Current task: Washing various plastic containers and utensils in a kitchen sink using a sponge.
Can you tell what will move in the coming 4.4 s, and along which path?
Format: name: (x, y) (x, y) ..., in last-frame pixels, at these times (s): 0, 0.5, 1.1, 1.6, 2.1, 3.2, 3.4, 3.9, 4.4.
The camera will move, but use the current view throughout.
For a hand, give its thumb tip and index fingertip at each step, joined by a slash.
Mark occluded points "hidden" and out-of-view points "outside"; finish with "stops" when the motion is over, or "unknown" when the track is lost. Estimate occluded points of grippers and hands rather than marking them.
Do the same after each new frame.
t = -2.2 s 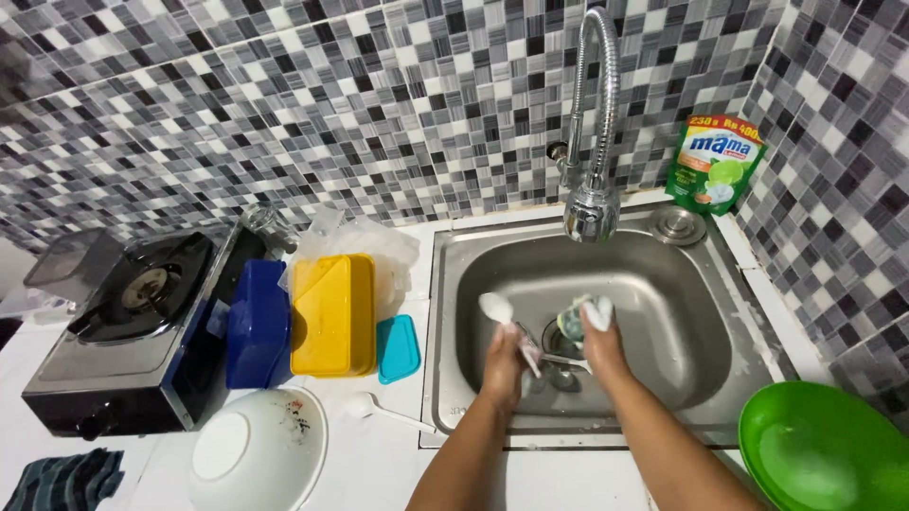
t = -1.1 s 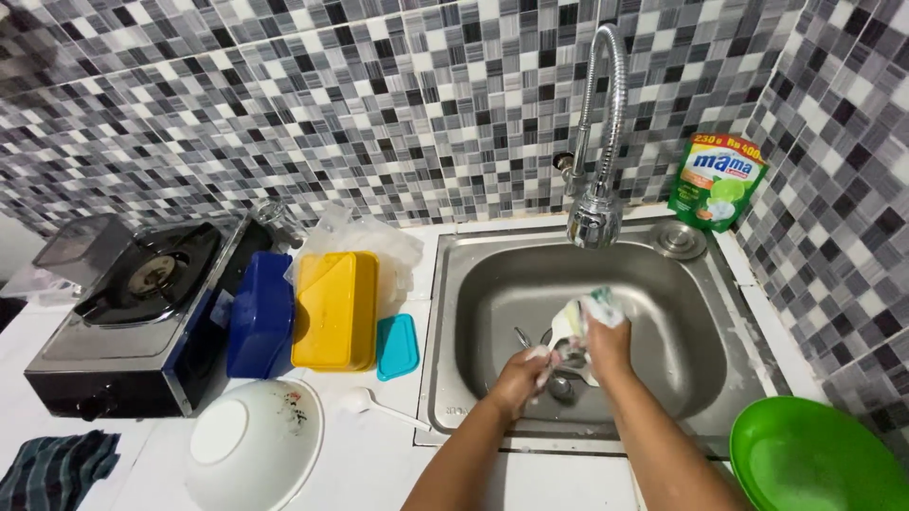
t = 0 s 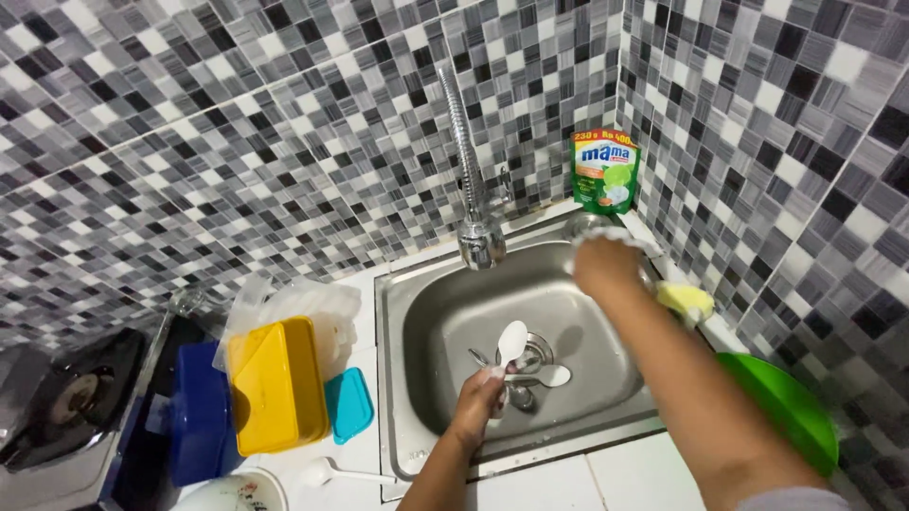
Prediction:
chrome faucet handle: (506, 185) (497, 201) (511, 192) (506, 193) (506, 193) (506, 193) (507, 192) (514, 190) (507, 195)
left hand: (499, 377)/(513, 373) (501, 375)/(513, 370) (500, 376)/(504, 363) (505, 360)/(513, 358) (505, 366)/(516, 365) (505, 361)/(525, 376) stops
right hand: (575, 268)/(591, 259) (489, 201)/(503, 164) (498, 228)/(517, 188) (503, 329)/(496, 332) (498, 333)/(511, 333) (490, 236)/(499, 206) (506, 178)/(503, 192) (514, 207)/(512, 174) (514, 273)/(500, 290)

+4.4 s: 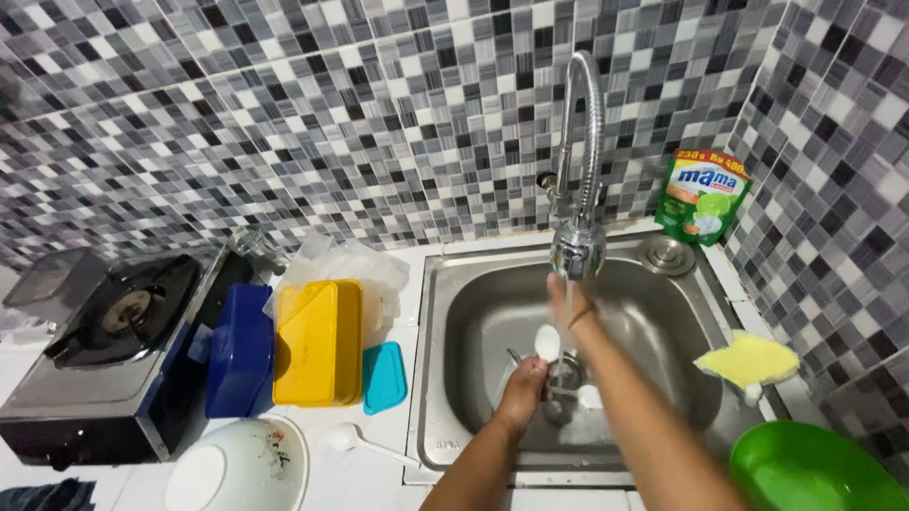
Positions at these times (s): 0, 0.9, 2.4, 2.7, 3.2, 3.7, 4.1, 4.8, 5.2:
white plastic spoon: (545, 352) (544, 363) (567, 358) (559, 356) (559, 342) (563, 345) (546, 364) hidden hidden
left hand: (543, 360)/(550, 374) (547, 376)/(550, 367) (554, 374)/(560, 380) (550, 371)/(554, 380) (544, 365)/(552, 377) (554, 385)/(561, 388) (556, 389)/(555, 381) (584, 356)/(566, 310) (563, 360)/(564, 341)
right hand: (569, 276)/(548, 290) (549, 359)/(547, 339) (567, 346)/(574, 336) (565, 342)/(565, 331) (547, 358)/(544, 348) (559, 346)/(559, 337) (552, 346)/(561, 328) (564, 343)/(564, 320) (579, 338)/(579, 324)

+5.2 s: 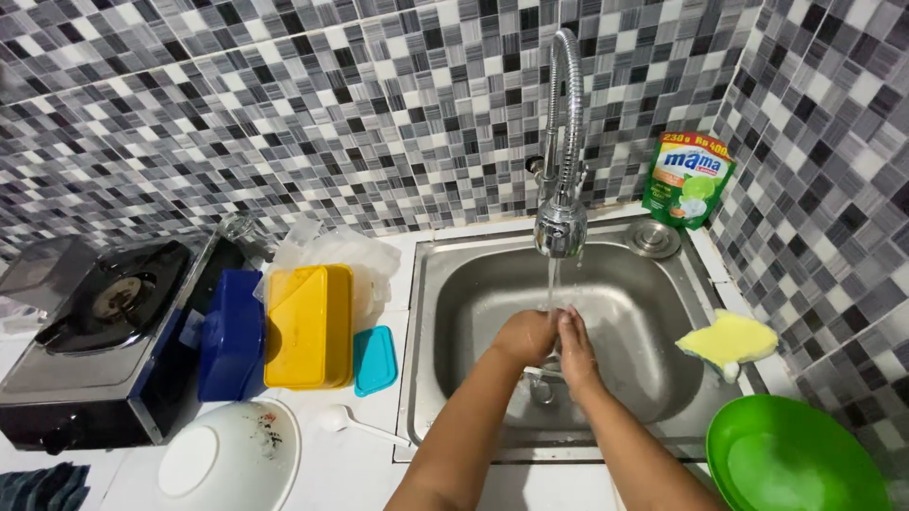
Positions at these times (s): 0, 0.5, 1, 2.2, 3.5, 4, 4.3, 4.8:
white plastic spoon: hidden (554, 349) (555, 355) (549, 338) (553, 356) (519, 341) (477, 327) (383, 365)
left hand: (552, 338)/(553, 321) (548, 318)/(549, 309) (544, 333)/(545, 326) (555, 323)/(561, 310) (544, 363)/(548, 356) (520, 339)/(521, 334) (471, 325)/(473, 320) (450, 364)/(463, 354)
right hand: (567, 317)/(569, 305) (566, 317)/(544, 325) (549, 342)/(544, 324) (552, 337)/(541, 318) (575, 179)/(578, 165) (545, 224)/(544, 234) (518, 322)/(510, 321) (425, 368)/(418, 356)

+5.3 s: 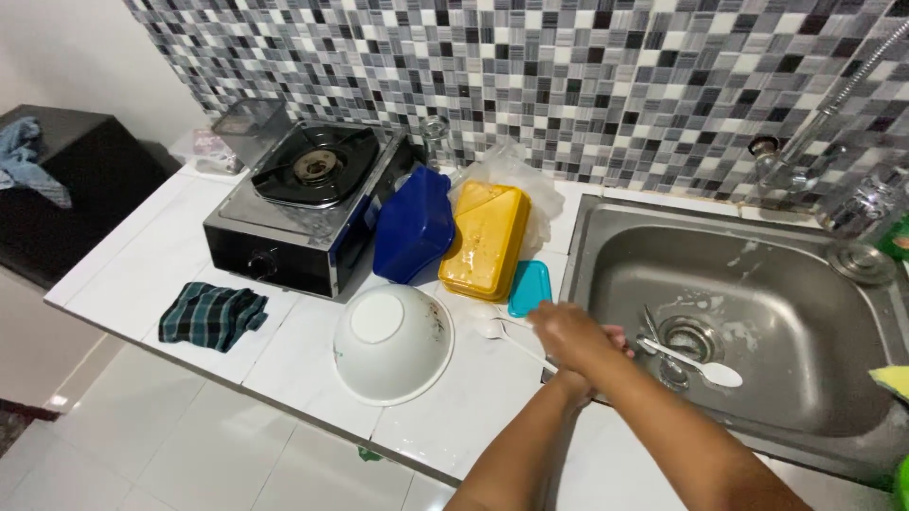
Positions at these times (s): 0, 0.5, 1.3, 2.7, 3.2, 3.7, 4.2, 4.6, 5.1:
yellow and green sponge: (892, 380) (892, 380) (892, 380) (698, 307) (705, 311) (721, 311) (693, 311) (698, 312) (688, 337)
white plastic spoon: (702, 366) (683, 366) (697, 338) (675, 329) (686, 340) (690, 337) (709, 292) (689, 282) (650, 307)
left hand: (618, 348)/(620, 332) (651, 337)/(653, 334) (667, 345)/(662, 347) (669, 339)/(673, 331) (677, 358)/(680, 348) (680, 351)/(685, 349) (670, 356)/(673, 358) (660, 326)/(661, 346) (651, 305)/(668, 317)
right hand: (546, 329)/(538, 322) (709, 362)/(709, 361) (729, 338)/(753, 313) (687, 306)/(723, 297) (691, 306)/(703, 314) (702, 310)/(718, 296) (676, 307)/(674, 308) (677, 319)/(690, 305) (674, 328)/(677, 324)

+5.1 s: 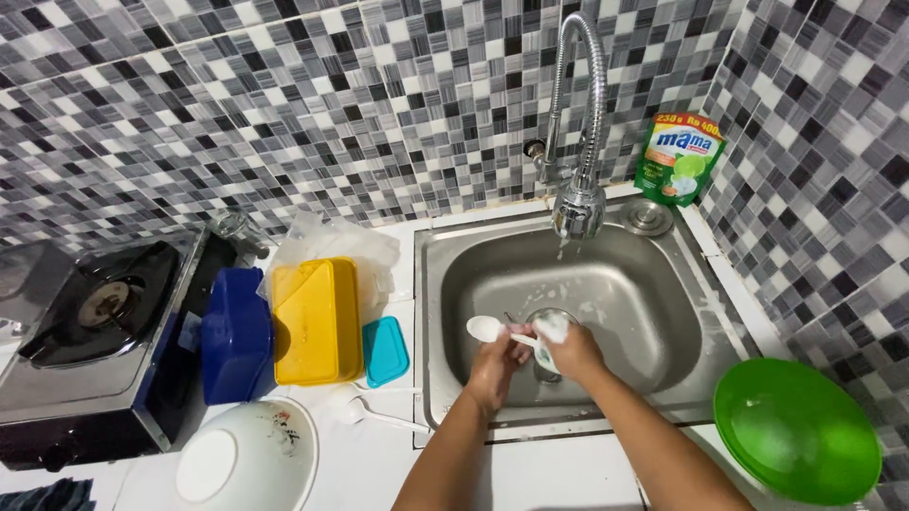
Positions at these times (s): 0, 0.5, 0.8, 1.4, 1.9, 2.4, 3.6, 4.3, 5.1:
yellow and green sponge: (548, 341) (544, 310) (542, 312) (552, 311) (538, 323) (544, 305) (540, 331) (554, 308) (541, 321)
white plastic spoon: (501, 332) (513, 315) (534, 337) (521, 336) (525, 345) (527, 340) (515, 318) (538, 342) (526, 349)
left hand: (505, 327)/(524, 331) (522, 341)/(523, 352) (530, 351)/(541, 363) (517, 340)/(531, 343) (525, 347)/(534, 357) (527, 349)/(537, 346) (520, 350)/(523, 330) (526, 364)/(536, 341) (534, 359)/(538, 349)
right hand: (536, 335)/(540, 328) (535, 318)/(542, 293) (536, 322)/(546, 314) (550, 310)/(552, 292) (535, 321)/(534, 300) (535, 313)/(550, 295) (527, 343)/(537, 315) (559, 313)/(569, 285) (546, 341)/(542, 306)

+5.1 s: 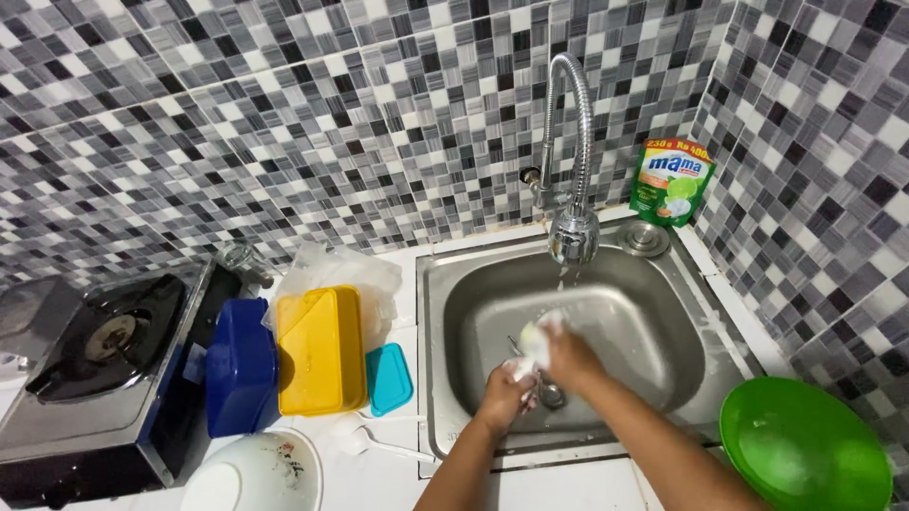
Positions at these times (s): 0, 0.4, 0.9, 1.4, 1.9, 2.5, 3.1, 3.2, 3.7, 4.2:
yellow and green sponge: (540, 339) (551, 317) (569, 304) (532, 343) (662, 275) (733, 328) stops
white plastic spoon: (527, 368) (536, 355) (545, 354) (542, 351) (539, 349) (530, 343) (536, 357) (539, 353) (537, 349) (537, 344)
right hand: (546, 359)/(541, 324) (558, 351)/(543, 316) (556, 323)/(561, 296) (545, 342)/(539, 319) (628, 288)/(632, 275) (611, 304)/(614, 299) (560, 207)/(570, 163) (565, 207)/(559, 178) (556, 204)/(561, 175) (536, 335)/(534, 324)

